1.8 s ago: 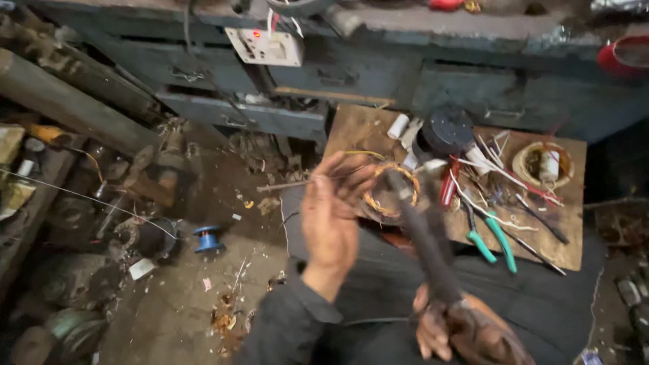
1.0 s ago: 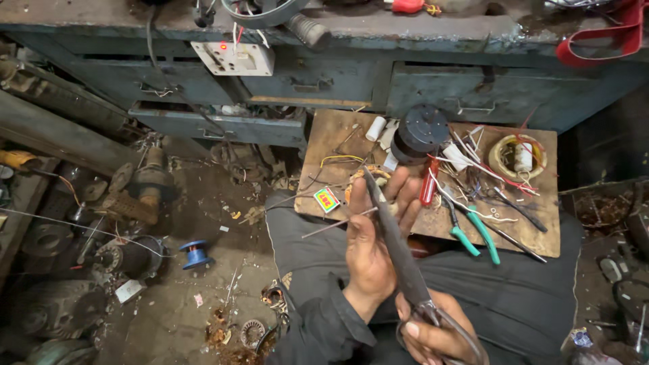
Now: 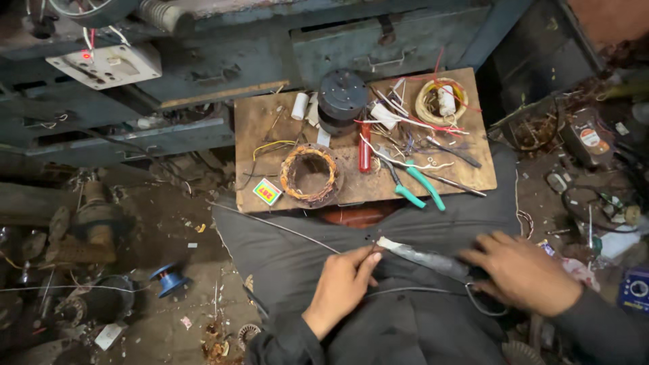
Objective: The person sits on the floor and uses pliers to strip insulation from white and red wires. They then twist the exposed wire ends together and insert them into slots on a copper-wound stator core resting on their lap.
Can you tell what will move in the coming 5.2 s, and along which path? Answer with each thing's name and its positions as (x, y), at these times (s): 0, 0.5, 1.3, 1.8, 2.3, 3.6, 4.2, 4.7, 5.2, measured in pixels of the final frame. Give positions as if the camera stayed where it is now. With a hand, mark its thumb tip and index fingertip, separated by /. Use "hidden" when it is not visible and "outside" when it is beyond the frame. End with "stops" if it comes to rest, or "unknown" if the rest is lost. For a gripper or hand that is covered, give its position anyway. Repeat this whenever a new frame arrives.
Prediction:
short grey insulating sleeve: (371, 248) (351, 217) (356, 272) (337, 260) (344, 272) (355, 273) (343, 261) (355, 253) (342, 253)
white wire: (404, 164) (390, 161) (407, 290) (386, 267) (388, 270) (383, 269) (384, 267) (380, 255) (384, 263)
left hand: (376, 257)/(380, 250) (368, 239)/(370, 225) (372, 277)/(368, 268) (356, 266)/(354, 256) (372, 275)/(370, 266) (368, 278)/(368, 268) (369, 267)/(370, 254) (368, 266)/(366, 261) (365, 261)/(374, 253)
right hand: (472, 284)/(453, 250) (404, 169)/(409, 162) (387, 310)/(381, 274) (385, 268)/(390, 261) (385, 273)/(393, 245) (389, 271)/(389, 267) (379, 273)/(385, 258) stops

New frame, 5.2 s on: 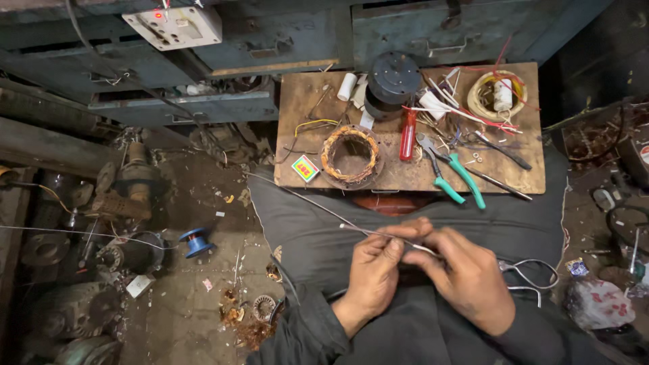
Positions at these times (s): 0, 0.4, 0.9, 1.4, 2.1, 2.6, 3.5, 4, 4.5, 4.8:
white wire: (422, 248) (416, 248) hidden hidden (434, 235) (417, 202) (422, 200) (427, 226) (430, 216) (431, 216)
green-handled pliers: (448, 172) (448, 172) (448, 172) (448, 172) (450, 179) (513, 219) (459, 220) (468, 222) (473, 217) (472, 223)
left hand: (401, 244)/(411, 238) (407, 244)/(421, 239) (419, 319)/(438, 311) (417, 279)/(429, 274) (419, 246)/(427, 233) (410, 208)/(415, 209) (417, 207)/(414, 203) (422, 228)/(418, 227) (421, 220)/(430, 211) (422, 220)/(431, 211)
right hand: (413, 256)/(426, 244) (420, 256)/(427, 248) (458, 364)/(461, 342) (437, 293)/(438, 276) (446, 197)/(456, 182) (513, 218)/(505, 208) (466, 243)/(459, 213) (479, 247)/(474, 220) (487, 252)/(473, 213) (489, 255)/(474, 219)

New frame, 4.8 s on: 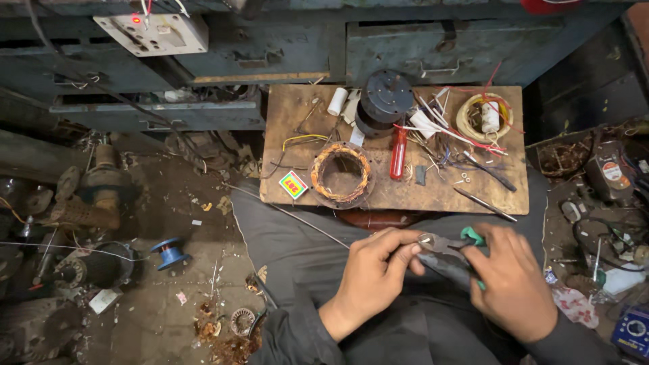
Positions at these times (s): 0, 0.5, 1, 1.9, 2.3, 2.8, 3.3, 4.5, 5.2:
short grey insulating sleeve: hidden hidden hidden (411, 240) (400, 230) hidden hidden hidden hidden
white wire: (423, 241) (425, 244) (424, 252) (420, 224) (394, 209) (434, 274) (434, 253) (416, 251) (420, 257)
green-handled pliers: (462, 248) (459, 266) (459, 251) (461, 286) (463, 281) (468, 268) (470, 264) (449, 256) (462, 256)
left hand: (414, 246)/(423, 237) (419, 251)/(419, 245) (412, 257)/(413, 251) (435, 272)/(410, 271) (427, 261)/(416, 255) (421, 275)/(423, 275) (422, 262)/(420, 252) (407, 256)/(397, 250) (410, 261)/(415, 249)
right hand: (477, 277)/(463, 242) (461, 287)/(446, 256) (471, 274)/(450, 244) (467, 310)/(439, 279) (466, 304)/(441, 286) (476, 286)/(458, 256) (480, 285)/(473, 259) (454, 286)/(449, 256) (473, 275)/(464, 251)

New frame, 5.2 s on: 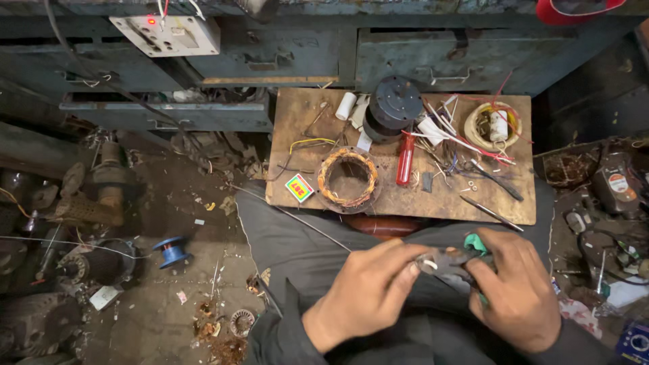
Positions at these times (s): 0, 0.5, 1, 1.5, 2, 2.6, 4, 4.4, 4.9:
short grey insulating sleeve: hidden hidden hidden (353, 303) (331, 273) (359, 227) hidden hidden hidden
white wire: (427, 264) (430, 265) (411, 271) (338, 295) (337, 278) (359, 227) hidden hidden hidden
green-handled pliers: (469, 264) (466, 289) (499, 277) (456, 204) (439, 193) (445, 194) stops
left hand: (417, 268)/(422, 255) (421, 268)/(426, 265) (409, 270)/(418, 271) (331, 290)/(348, 290) (302, 247)/(317, 246) (329, 224)/(338, 211) (397, 249)/(406, 237) (397, 258)/(393, 250) (405, 253)/(404, 248)
right hand: (478, 283)/(471, 258) (463, 316)/(445, 299) (489, 293)/(471, 275) (455, 221)/(460, 204) (437, 215)/(438, 189) (408, 243)/(408, 224) (394, 223)/(392, 211) stops

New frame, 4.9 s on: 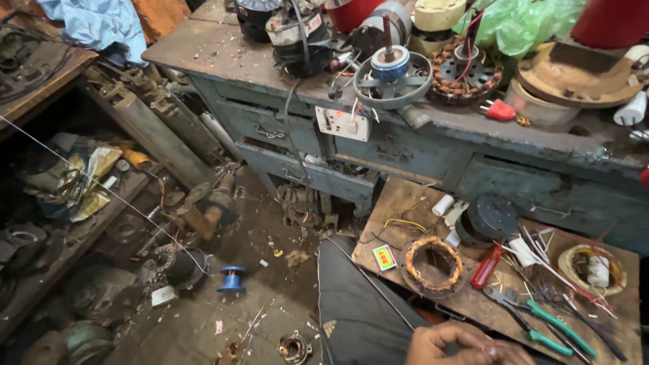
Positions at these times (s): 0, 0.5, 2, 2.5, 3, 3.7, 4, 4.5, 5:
short grey insulating sleeve: hidden hidden (379, 297) (380, 317) (441, 331) (448, 299) stops
white wire: hidden hidden (375, 317) (378, 333) (463, 326) (458, 294) stops
left hand: (485, 358)/(483, 355) (477, 363)/(474, 355) (383, 264)/(392, 269) (383, 289)/(388, 279) (457, 331)/(458, 323) (453, 300)/(453, 292) stops
right hand: (465, 334)/(466, 322) (465, 339)/(466, 327) (505, 317)/(505, 309) outside (494, 323)/(495, 312) (469, 298)/(477, 286) (467, 297)/(474, 287) (469, 298)/(474, 289) (468, 294)/(469, 295)

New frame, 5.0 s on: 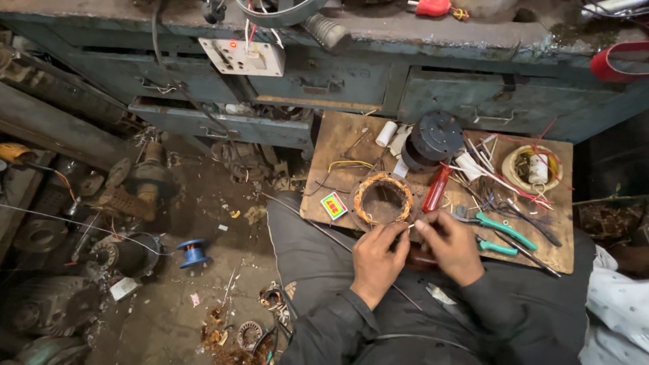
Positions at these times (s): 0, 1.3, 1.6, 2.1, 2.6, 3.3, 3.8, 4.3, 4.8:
right hand: (421, 222)/(422, 223) (424, 230)/(424, 218) (434, 220)/(429, 228) (436, 223)/(431, 228) (431, 233)/(424, 213) (430, 225)/(433, 217) (428, 230)/(432, 216) (432, 226)/(436, 211) (432, 225)/(440, 210)

